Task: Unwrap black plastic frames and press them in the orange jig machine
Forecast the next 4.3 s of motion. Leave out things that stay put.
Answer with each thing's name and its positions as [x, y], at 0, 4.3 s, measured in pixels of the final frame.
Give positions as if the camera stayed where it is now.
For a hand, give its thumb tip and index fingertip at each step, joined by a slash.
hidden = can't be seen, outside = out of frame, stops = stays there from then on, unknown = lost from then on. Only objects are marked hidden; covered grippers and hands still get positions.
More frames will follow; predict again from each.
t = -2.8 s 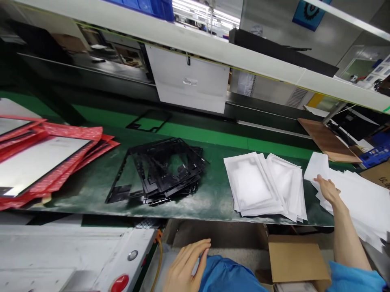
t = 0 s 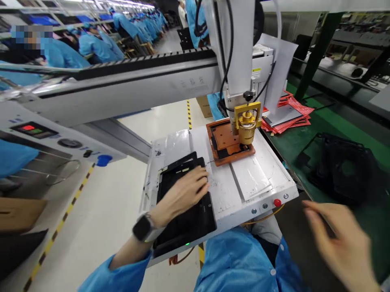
black hinged jig lid: [184, 207] [123, 216]
left hand: [207, 186]/[206, 188] [117, 248]/[119, 248]

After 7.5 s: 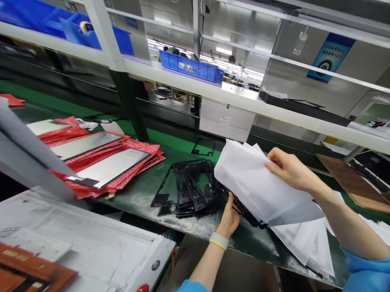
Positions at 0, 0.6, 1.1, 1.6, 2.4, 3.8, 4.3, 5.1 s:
bundle of white foam sleeves: [262, 183] [328, 175] [364, 231] [358, 229] [358, 229] [358, 229] [358, 229] hidden
bunch of black plastic frames: [245, 211] [245, 185] [270, 225] [251, 250] [234, 232] [232, 259] [230, 247] hidden
orange hinged jig lid: [27, 272] [27, 272] [27, 272] [27, 272] [27, 272] [27, 272] [27, 272] outside
left hand: [231, 191]/[238, 190] [237, 181]/[235, 188] [251, 209]/[254, 211] [253, 262]/[257, 263] [222, 230]/[223, 237] [219, 219]/[226, 233] [221, 219]/[220, 233] [92, 264]/[98, 261]
right hand: [263, 166]/[267, 166] [350, 167]/[353, 164] [384, 214]/outside [270, 220]/[255, 228] [254, 213]/[246, 215] [256, 255]/[252, 256] [265, 231]/[255, 223] unknown

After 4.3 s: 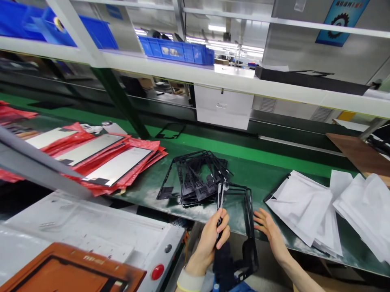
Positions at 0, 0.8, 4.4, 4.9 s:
bunch of black plastic frames: [235, 231] hidden [245, 187] [245, 187]
orange hinged jig lid: [76, 274] outside hidden hidden
black plastic frame: [73, 277] [73, 277] [235, 150] [241, 147]
left hand: [221, 207]/[223, 219] [108, 251]/[116, 247] unknown

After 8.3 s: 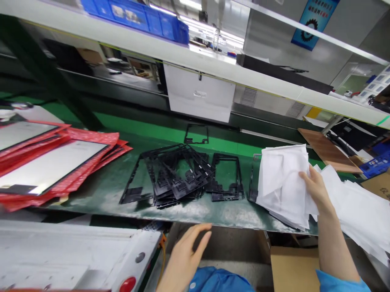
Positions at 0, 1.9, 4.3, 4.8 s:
second bunch of black plastic frames: hidden [234, 180] [58, 278] hidden
left hand: [207, 234]/[209, 229] [219, 169]/[219, 177] unknown

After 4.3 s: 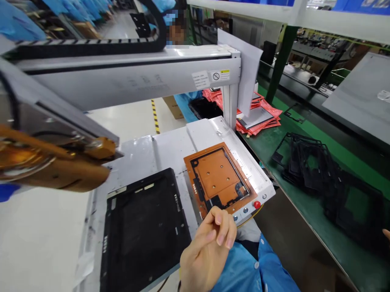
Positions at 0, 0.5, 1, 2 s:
black hinged jig lid: [145, 231] [134, 235] outside outside
thin black plastic frame: hidden hidden [134, 234] [84, 265]
left hand: [218, 228]/[219, 228] [174, 212]/[178, 205] [13, 213]/[35, 245] [0, 227]/[11, 179]

